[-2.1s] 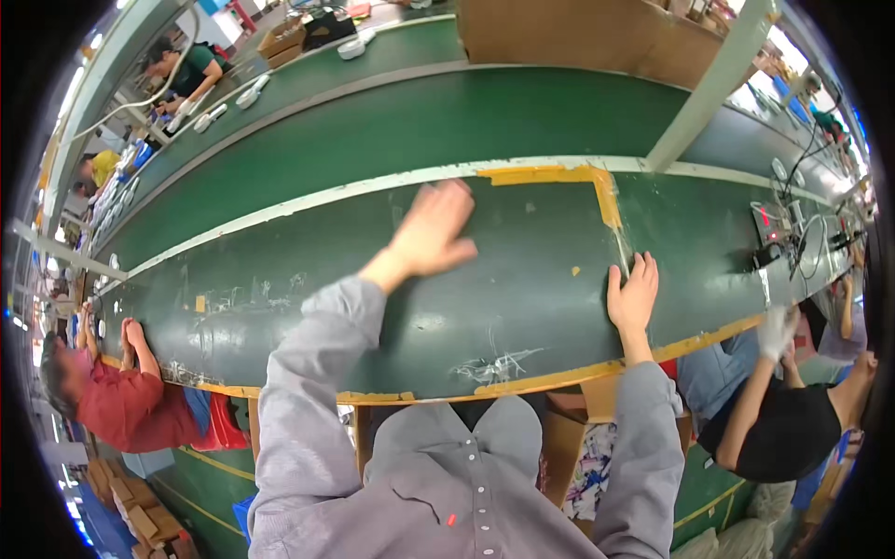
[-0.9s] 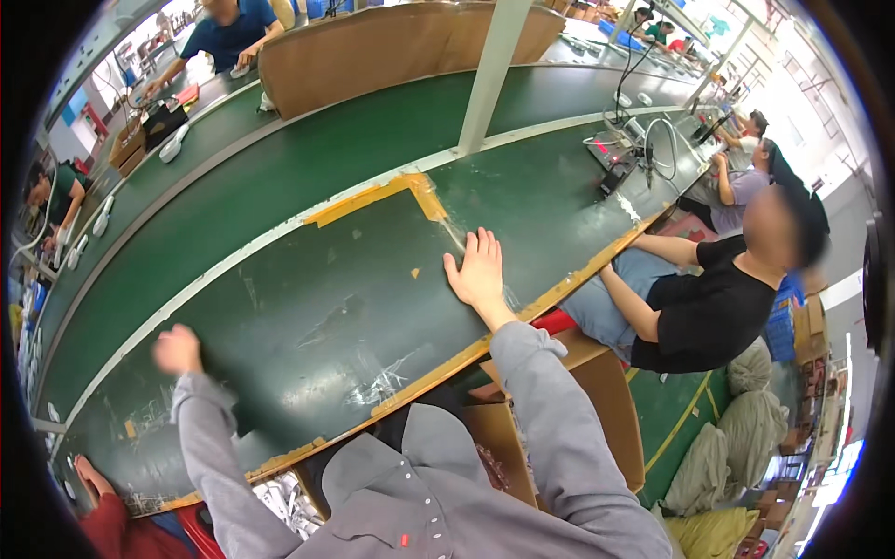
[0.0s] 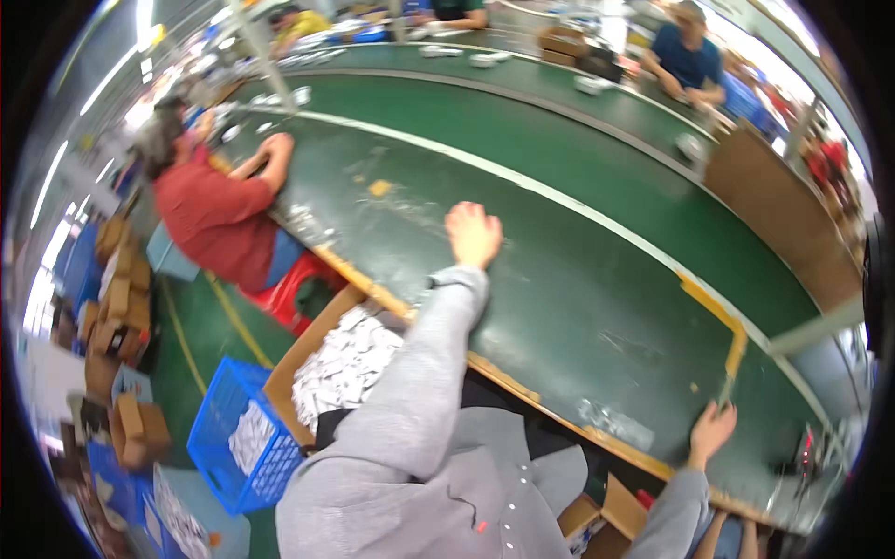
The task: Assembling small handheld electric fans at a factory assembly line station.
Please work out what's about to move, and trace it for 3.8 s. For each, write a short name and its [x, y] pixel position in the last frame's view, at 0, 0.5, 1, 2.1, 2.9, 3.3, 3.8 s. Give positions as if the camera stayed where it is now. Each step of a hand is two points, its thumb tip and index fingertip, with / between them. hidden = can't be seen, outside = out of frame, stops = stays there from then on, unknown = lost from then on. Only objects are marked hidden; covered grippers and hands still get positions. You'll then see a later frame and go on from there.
left hand: [491, 217]/[477, 210] [495, 221]/[468, 202] [496, 220]/[469, 201] [496, 221]/[469, 202] [494, 221]/[468, 201] [491, 220]/[465, 202] [380, 218]/[355, 200]

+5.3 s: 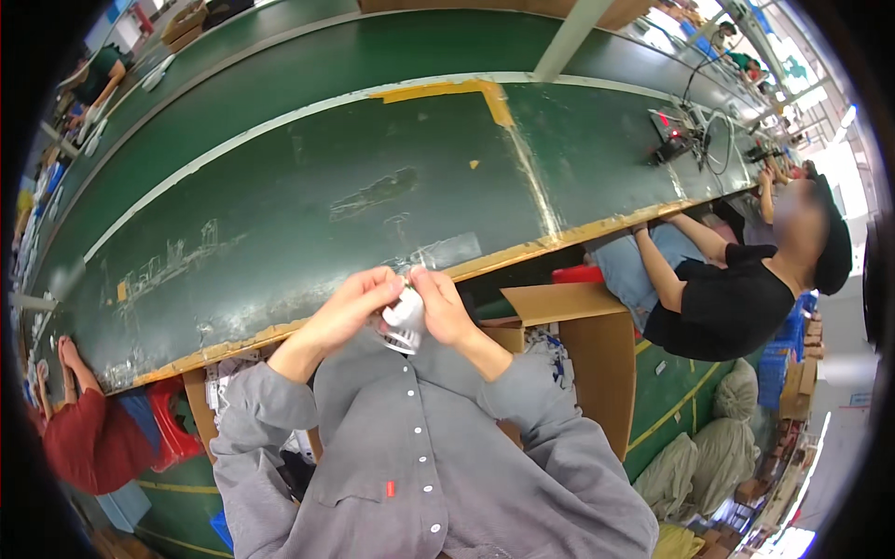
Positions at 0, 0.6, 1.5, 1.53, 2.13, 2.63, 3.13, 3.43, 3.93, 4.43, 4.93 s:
white mini fan head with circuit board: [403, 305] [409, 345] [420, 335] [426, 336] [457, 351] [445, 334] [439, 355] [451, 340] [477, 320] [497, 286] [611, 210]
white fan handle with purple battery: [401, 335] [445, 363] [453, 394] [456, 396] [492, 418] [496, 404] [490, 431] [542, 432] hidden hidden hidden
left hand: [404, 281]/[395, 299] [433, 343]/[453, 312] [423, 361]/[428, 349] [423, 362]/[428, 350] [447, 380]/[454, 369] [447, 369]/[461, 356] [455, 388]/[466, 376] [401, 330]/[412, 317] [414, 290]/[427, 275] [374, 259]/[383, 240] [307, 168]/[301, 147]
right hand: [415, 268]/[402, 293] [458, 325]/[450, 331] [429, 353]/[430, 371] [430, 354]/[433, 371] [458, 374]/[454, 390] [456, 365]/[444, 376] [462, 386]/[459, 404] [555, 382]/[560, 401] [533, 331]/[516, 326] [517, 291]/[492, 284] [622, 248]/[609, 222]

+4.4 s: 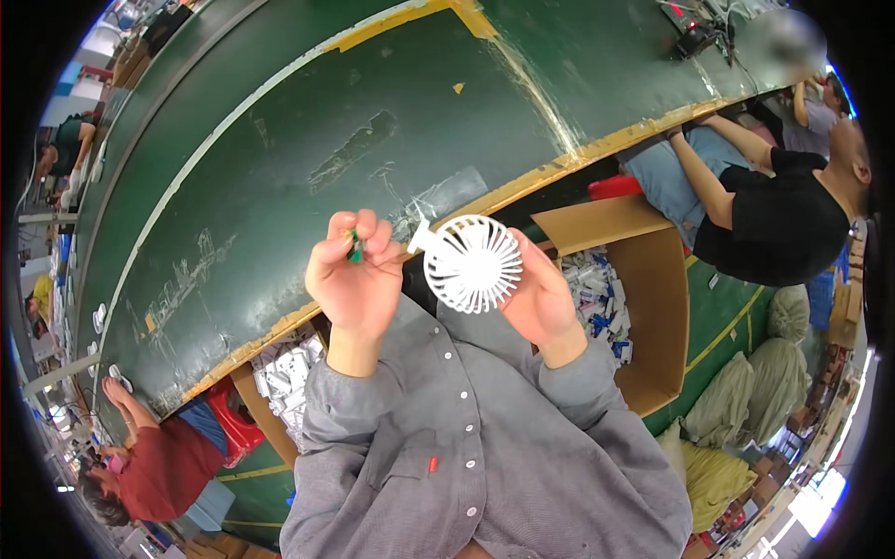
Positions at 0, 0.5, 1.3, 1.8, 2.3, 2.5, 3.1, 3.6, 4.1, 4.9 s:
white mini fan head with circuit board: [473, 263] [620, 130] [639, 50] [646, 57] stops
white mini fan head with circuit board: hidden [127, 294] [127, 294] [127, 294] [127, 294] [129, 292] [196, 277] [323, 230] [265, 240] [249, 277]
white fan handle with purple battery: hidden [144, 329] [144, 329] [144, 329] [144, 329] [144, 326] [234, 244] [342, 186] [329, 275] [310, 326]
left hand: [342, 242]/[346, 219] [275, 151]/[263, 133] [266, 158]/[250, 149] [269, 147]/[251, 145] [172, 314]/[151, 324] [179, 309]/[162, 315] [275, 237]/[264, 219] [346, 219]/[347, 194] [300, 227]/[298, 192] [287, 249]/[287, 214]
right hand: [528, 238]/[495, 235] [653, 170]/[632, 136] [647, 67]/[651, 67] [489, 68]/[488, 46] [414, 122]/[413, 93] [416, 123]/[415, 94] [414, 123]/[415, 96] [378, 211]/[360, 178] [362, 223]/[351, 212] [353, 255]/[343, 253]

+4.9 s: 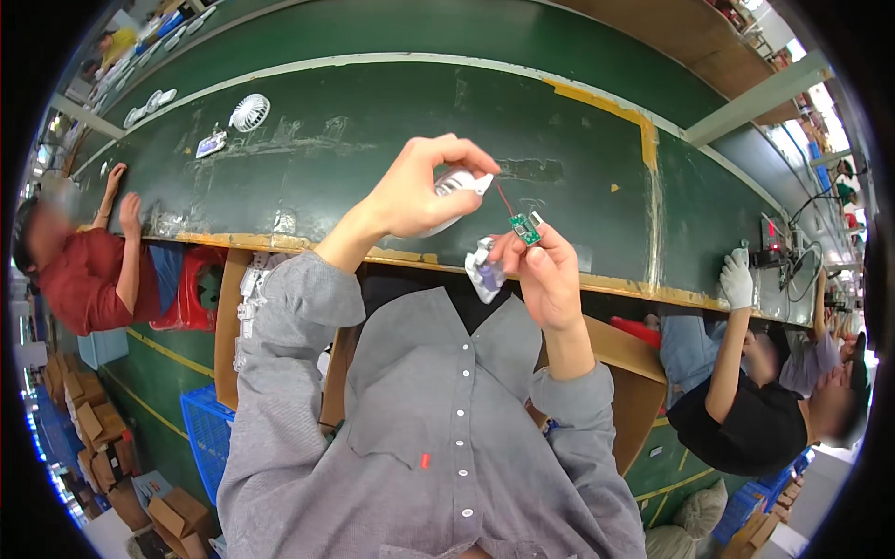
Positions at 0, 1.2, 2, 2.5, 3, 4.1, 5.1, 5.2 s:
white mini fan head with circuit board: [450, 193] hidden [477, 213] [574, 274] [590, 247] [724, 231] hidden hidden
white fan handle with purple battery: [485, 271] [532, 348] [586, 422] hidden hidden hidden hidden hidden
white mini fan head with circuit board: [250, 112] [250, 112] [250, 112] [250, 112] [250, 112] [399, 109] [507, 183] [516, 194]
white fan handle with purple battery: [211, 144] [211, 144] [211, 144] [211, 144] [211, 144] [327, 107] [538, 308] [538, 318]
left hand: [472, 199]/[492, 176] [536, 308]/[539, 298] [417, 212]/[430, 197] [485, 191]/[508, 181] [337, 77]/[346, 82] [402, 120]/[371, 94] [456, 161]/[513, 173] [471, 169]/[517, 180]
right hand: [524, 246]/[511, 238] [551, 301]/[539, 309] [607, 397]/[602, 403] [535, 328]/[590, 300] [630, 265]/[593, 232] [707, 235]/[722, 230] [589, 286]/[575, 293] [587, 291]/[574, 297]

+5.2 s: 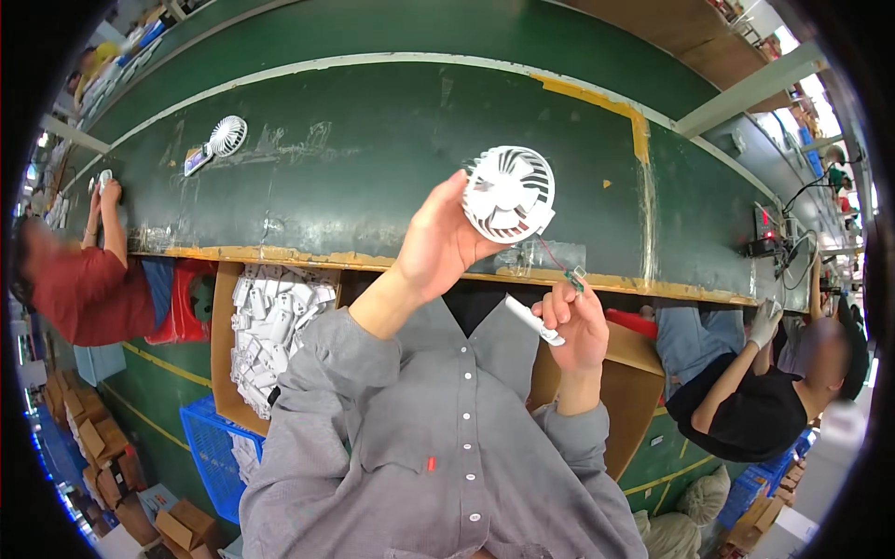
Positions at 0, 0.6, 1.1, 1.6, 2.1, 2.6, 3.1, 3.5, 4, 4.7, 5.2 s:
white mini fan head with circuit board: [508, 194] [585, 325] [586, 325] [524, 231] [561, 280] [488, 282] [517, 334] [516, 339] [547, 248] [643, 279] [695, 265]
white fan handle with purple battery: [534, 320] hidden hidden [547, 333] [573, 347] [559, 360] [559, 427] [580, 425] hidden hidden hidden
white mini fan head with circuit board: [228, 136] [228, 136] [228, 136] [228, 136] [228, 136] [228, 136] [228, 136] [228, 136] [228, 136] [228, 136] [211, 145]
left hand: [461, 171]/[509, 179] [557, 369]/[584, 288] [557, 368]/[568, 275] [475, 229]/[489, 218] [554, 332]/[578, 316] [542, 328]/[542, 324] [549, 394]/[554, 385] [508, 312]/[516, 300] [446, 187]/[453, 168] [325, 132]/[308, 111] [202, 139]/[180, 136]
right hand: [584, 291]/[571, 297] [585, 308]/[554, 283] [594, 319]/[561, 287] [575, 318]/[566, 327] [573, 320]/[567, 330] [562, 325]/[556, 339] [570, 393]/[564, 407] [602, 420]/[599, 432] [541, 376]/[553, 362] [658, 292]/[633, 258] [705, 296]/[703, 267]

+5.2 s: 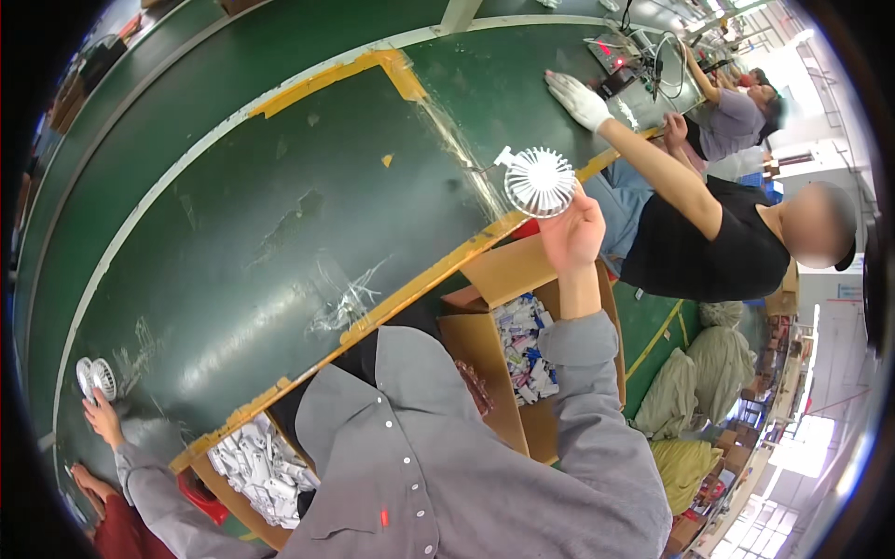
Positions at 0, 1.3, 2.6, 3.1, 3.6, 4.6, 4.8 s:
white mini fan head with circuit board: [538, 182] [531, 136] [531, 136] [531, 136] hidden hidden hidden
white mini fan head with circuit board: [102, 379] [256, 300] [316, 349] [338, 366] [360, 448] [221, 455] [221, 473]
white fan handle with purple battery: hidden hidden [479, 345] [495, 356] [452, 352] hidden hidden
white mini fan with open handle: [85, 380] [216, 257] stops
left hand: [93, 384]/[80, 394] [279, 308]/[244, 271] [326, 363]/[285, 318] [440, 400]/[442, 380] [391, 413]/[391, 398] [280, 413]/[277, 404] [271, 419]/[266, 413]
right hand: [578, 192]/[557, 162] [378, 339]/[379, 293] [460, 355]/[443, 367] [454, 345]/[443, 335] [397, 375]/[406, 381] [486, 324]/[490, 329] [498, 325]/[499, 324]

